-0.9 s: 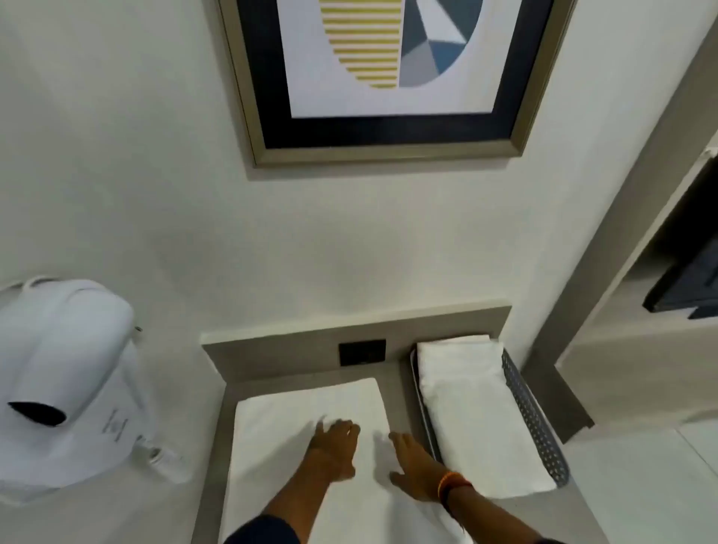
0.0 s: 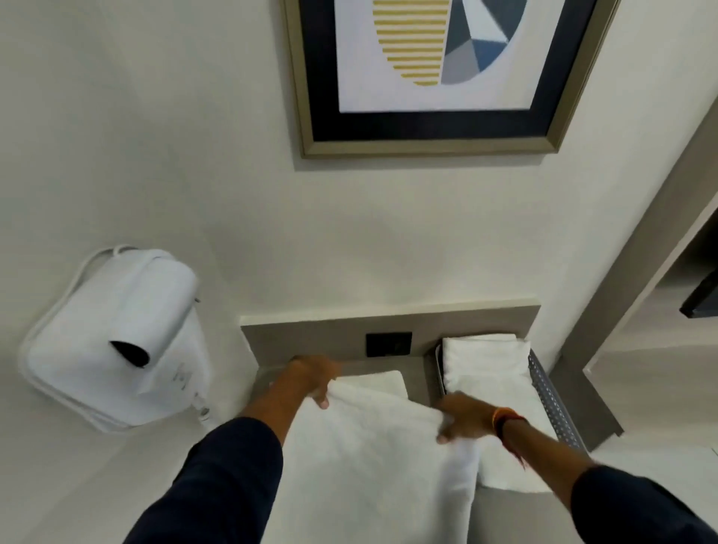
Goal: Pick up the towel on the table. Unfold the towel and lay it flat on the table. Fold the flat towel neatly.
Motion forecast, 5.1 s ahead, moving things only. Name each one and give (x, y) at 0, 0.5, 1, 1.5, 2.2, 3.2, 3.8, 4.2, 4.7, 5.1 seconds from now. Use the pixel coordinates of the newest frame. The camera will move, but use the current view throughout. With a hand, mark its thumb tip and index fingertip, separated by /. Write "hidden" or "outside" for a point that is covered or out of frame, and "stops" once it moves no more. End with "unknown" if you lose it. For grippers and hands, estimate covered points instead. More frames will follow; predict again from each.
white towel: (376, 477) (347, 302) (357, 206) (351, 220) hidden (376, 446) (365, 433) (365, 433) (365, 457) (365, 493)
left hand: (325, 406)/(328, 375) (250, 164)/(247, 133) outside outside unknown
right hand: (443, 444)/(437, 420) (443, 170)/(437, 137) outside outside unknown

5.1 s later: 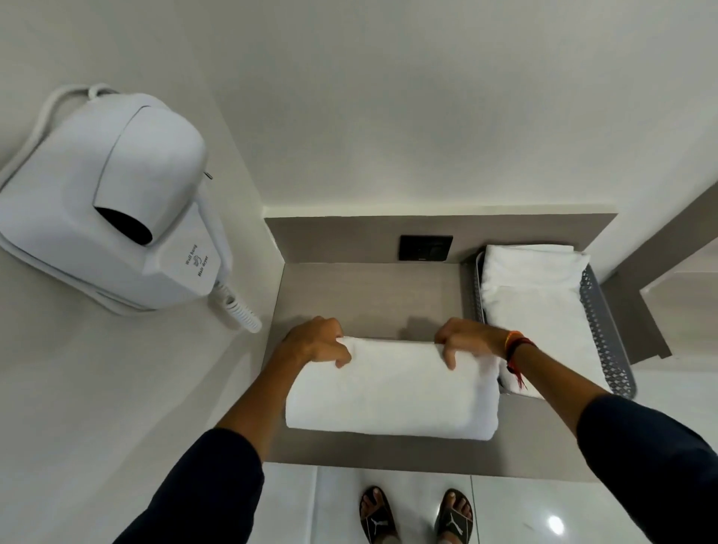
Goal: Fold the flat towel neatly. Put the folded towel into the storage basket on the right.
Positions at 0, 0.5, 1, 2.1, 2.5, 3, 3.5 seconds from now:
white towel: (393, 387) (396, 380) (390, 381) (381, 357) (425, 347) (583, 319) (577, 344)
left hand: (343, 365)/(338, 342) (346, 338)/(337, 331) (363, 353)/(353, 327) (374, 346)/(349, 316) (415, 325)/(396, 283) (566, 313)/(536, 257) (563, 319)/(529, 273)
right hand: (455, 370)/(450, 363) (442, 342)/(439, 331) (397, 372)/(397, 336) (386, 362)/(421, 317) (430, 317)/(442, 286) (593, 282)/(605, 252) (567, 303)/(583, 279)

